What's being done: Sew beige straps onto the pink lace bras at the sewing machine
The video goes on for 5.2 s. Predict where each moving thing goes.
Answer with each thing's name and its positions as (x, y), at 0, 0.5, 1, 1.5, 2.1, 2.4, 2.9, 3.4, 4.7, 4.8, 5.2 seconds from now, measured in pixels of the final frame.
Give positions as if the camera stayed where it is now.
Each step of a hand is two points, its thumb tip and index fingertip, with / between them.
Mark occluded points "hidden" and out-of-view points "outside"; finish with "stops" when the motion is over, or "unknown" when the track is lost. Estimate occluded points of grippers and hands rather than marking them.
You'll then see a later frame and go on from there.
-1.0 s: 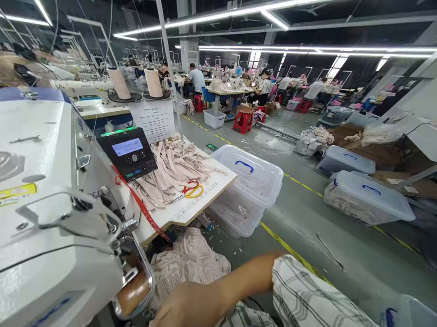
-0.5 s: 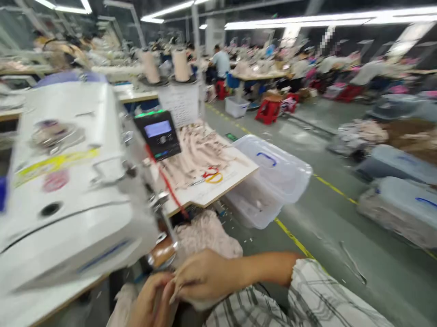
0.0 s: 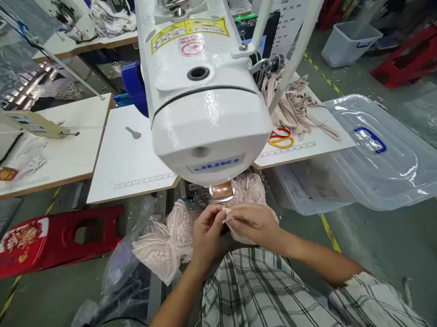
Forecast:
pink lace bra: (247, 218) (241, 223) (241, 226) (243, 226) (239, 214) (236, 213) (232, 214) (247, 209) (240, 204) (241, 204) (219, 247)
beige strap: (226, 213) (230, 208) (233, 209) (231, 211) (224, 194) (223, 190) hidden hidden hidden hidden (204, 209)
left hand: (223, 212)/(227, 212) (222, 214)/(227, 213) (229, 215)/(232, 215) (230, 214)/(227, 219) (211, 203)/(222, 196) (211, 201)/(220, 193) (209, 200)/(219, 193) (216, 200)/(220, 187) (210, 197)/(208, 197) (216, 200)/(214, 199) (198, 223)/(197, 229)
right hand: (230, 220)/(225, 224) (234, 201)/(232, 206) (235, 210)/(234, 219) (234, 216)/(231, 218) (228, 189)/(231, 196) (226, 189)/(225, 190) (234, 194)/(231, 181) (228, 178)/(218, 172) (235, 183)/(231, 175) (238, 189)/(237, 191) (207, 231)/(204, 222)

